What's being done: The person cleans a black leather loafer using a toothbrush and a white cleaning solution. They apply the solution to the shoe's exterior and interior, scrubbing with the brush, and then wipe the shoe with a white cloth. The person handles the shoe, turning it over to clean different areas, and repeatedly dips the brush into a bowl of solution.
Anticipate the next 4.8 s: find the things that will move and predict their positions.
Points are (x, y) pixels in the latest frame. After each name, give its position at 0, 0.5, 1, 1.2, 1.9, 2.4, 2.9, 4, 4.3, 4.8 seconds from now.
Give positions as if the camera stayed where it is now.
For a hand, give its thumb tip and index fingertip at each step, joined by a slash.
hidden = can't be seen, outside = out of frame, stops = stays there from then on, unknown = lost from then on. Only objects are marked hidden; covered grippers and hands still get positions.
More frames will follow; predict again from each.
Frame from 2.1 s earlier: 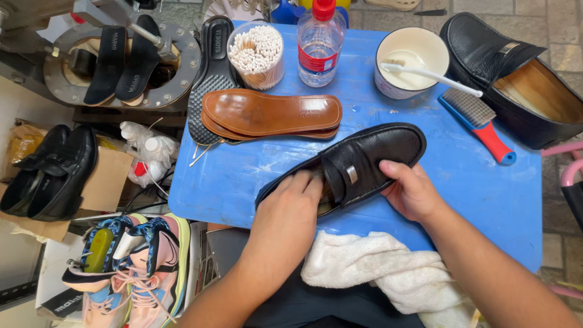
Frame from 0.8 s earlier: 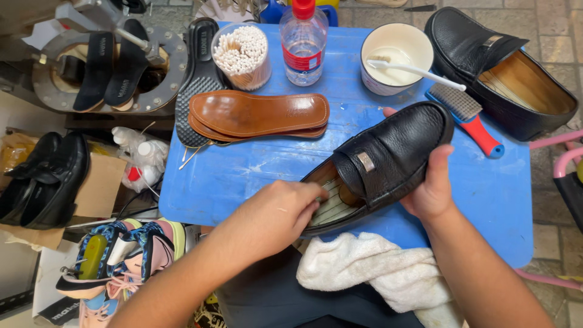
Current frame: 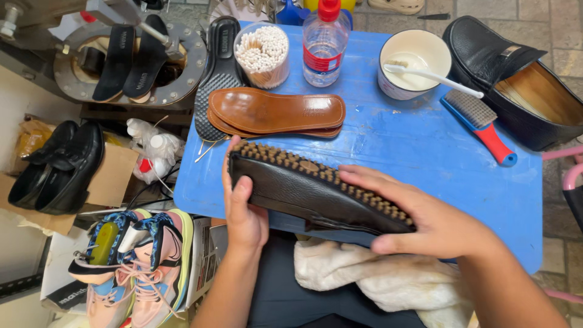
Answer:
black leather loafer: (321, 190) (354, 147) (295, 216) (338, 155) (348, 192) (383, 173) (379, 183) (373, 182) (375, 182) (387, 177)
left hand: (246, 180)/(234, 140) (184, 191)/(213, 141) (199, 181)/(236, 135) (186, 185)/(219, 134) (265, 173)/(262, 136) (308, 188)/(292, 160) (343, 189)/(347, 182) (303, 202)/(305, 198) (318, 202)/(338, 188) (305, 186)/(302, 177)
right hand: (372, 252)/(343, 179) (358, 244)/(396, 157) (333, 270)/(318, 212) (356, 242)/(378, 165) (434, 180)/(357, 178) (444, 159)/(407, 138) (431, 164)/(394, 156) (430, 162)/(400, 171) (430, 162)/(402, 170) (443, 171)/(413, 145)

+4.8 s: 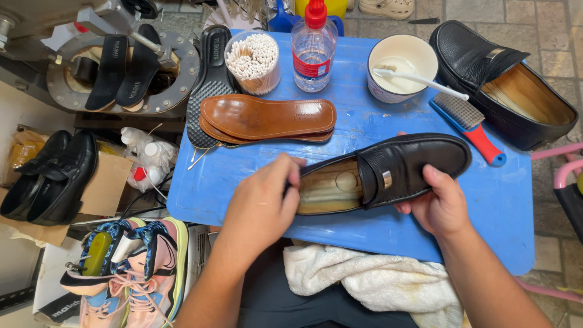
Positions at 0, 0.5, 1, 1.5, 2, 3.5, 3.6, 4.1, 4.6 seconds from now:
black leather loafer: (375, 176) (379, 172) (371, 169) (375, 166) (372, 166) (355, 161) stops
stained white towel: (373, 281) (373, 281) (373, 281) (373, 281) (373, 281) (328, 291) (306, 294) (321, 279) (368, 251)
left hand: (293, 188)/(290, 179) (273, 175)/(275, 142) (297, 199)/(291, 151) (323, 208)/(317, 194) (315, 204)/(311, 194) (254, 310)/(267, 279) (213, 310)/(229, 272) (186, 274)/(191, 223) (289, 290)/(286, 262)
right hand: (430, 168)/(401, 143) (426, 199)/(412, 146) (410, 189)/(404, 160) (413, 180)/(410, 164) (409, 180)/(403, 159) outside/(382, 301) outside/(383, 298) (460, 294)/(453, 261) (362, 305)/(346, 272)

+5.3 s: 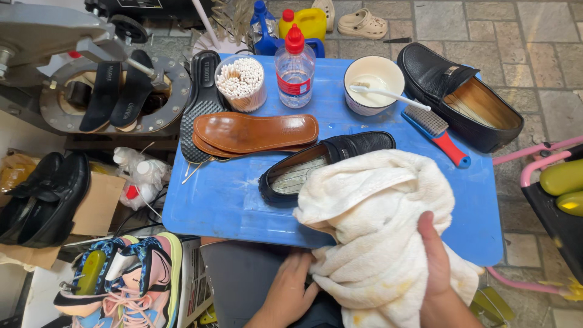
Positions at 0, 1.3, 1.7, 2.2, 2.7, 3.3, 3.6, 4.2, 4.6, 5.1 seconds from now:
black leather loafer: (323, 159) (323, 159) (323, 159) (323, 159) (328, 170) (347, 182) (354, 185) (325, 188) stops
stained white towel: (383, 232) (329, 279) (313, 284) (344, 289) stops
white toothbrush: (391, 95) (391, 95) (391, 95) (391, 95) (375, 96) (395, 96) (409, 99) (413, 158) (410, 160) (405, 141)
left hand: (321, 281)/(315, 250) (304, 268)/(316, 245) (275, 282)/(269, 267) (293, 247)/(288, 238) (335, 205)/(320, 190) (328, 213)/(333, 211) (343, 192)/(374, 178) (313, 167)/(341, 157) (314, 166)/(341, 153) (317, 166)/(338, 150)
right hand: (428, 216)/(380, 202) (375, 286)/(379, 257) (352, 292)/(348, 262) (393, 216)/(393, 209) (388, 105)/(375, 98) (405, 106)/(404, 97) (416, 112)/(418, 101) (418, 170)/(417, 154) (418, 179)/(414, 163) (414, 156)/(411, 143)

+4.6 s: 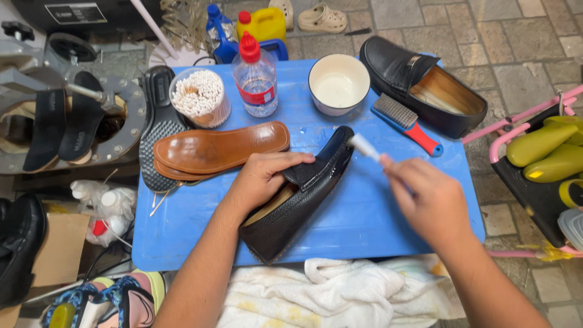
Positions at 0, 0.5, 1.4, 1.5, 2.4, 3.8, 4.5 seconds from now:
black leather loafer: (297, 196) (298, 195) (303, 193) (299, 196) (301, 195) (307, 195) (307, 189)
white toothbrush: (380, 159) (373, 141) (360, 180) (340, 211) (364, 139) (346, 208) (312, 262)
left hand: (287, 175)/(311, 159) (289, 174)/(308, 157) (297, 172)/(310, 153) (297, 170)/(309, 152) stops
right hand: (390, 178)/(384, 162) (384, 155)/(379, 142) (373, 198)/(365, 180) (357, 239)/(343, 214) (373, 152)/(371, 142) (357, 235)/(347, 214) (340, 278)/(324, 251)

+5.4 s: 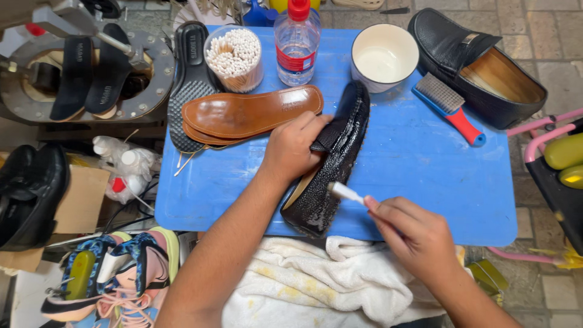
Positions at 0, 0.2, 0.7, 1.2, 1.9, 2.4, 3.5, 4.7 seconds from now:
black leather loafer: (330, 162) (330, 155) (330, 154) (332, 154) (330, 156) (328, 156) (323, 170) (318, 179)
white toothbrush: (363, 201) (345, 231) (338, 232) (339, 227) (354, 222) (360, 223) (368, 187) (395, 60)
left hand: (322, 141)/(331, 117) (319, 135)/(328, 110) (322, 135)/(329, 110) (316, 136)/(332, 110) (316, 135)/(331, 111) (318, 134)/(330, 112) (327, 139)/(337, 124) (319, 151)/(338, 135)
right hand: (369, 219)/(365, 209) (368, 249)/(352, 225) (368, 255)/(346, 230) (367, 255)/(342, 228) (369, 239)/(356, 222) (368, 243)/(364, 227) (378, 210)/(369, 189) (404, 66)/(400, 59)

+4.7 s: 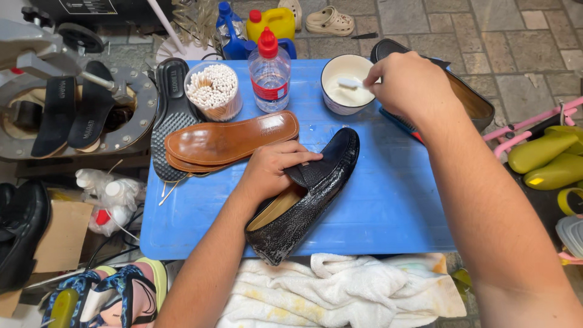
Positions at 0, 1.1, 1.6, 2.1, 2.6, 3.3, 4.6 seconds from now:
black leather loafer: (302, 198) (298, 195) (301, 195) (305, 189) (308, 186) (308, 186) (304, 181)
white toothbrush: (366, 85) (368, 175) (374, 156) (356, 186) (358, 185) (384, 101) (351, 199)
left hand: (302, 171)/(318, 156) (303, 168)/(314, 151) (307, 170)/(318, 151) (306, 166)/(315, 145) (302, 161)/(313, 140) (304, 161)/(313, 142) (303, 163)/(308, 142)
right hand: (375, 90)/(371, 84) (377, 189)/(373, 175) (383, 170)/(380, 156) (375, 202)/(364, 185) (367, 208)/(359, 189) (395, 113)/(390, 98) (355, 220)/(354, 213)

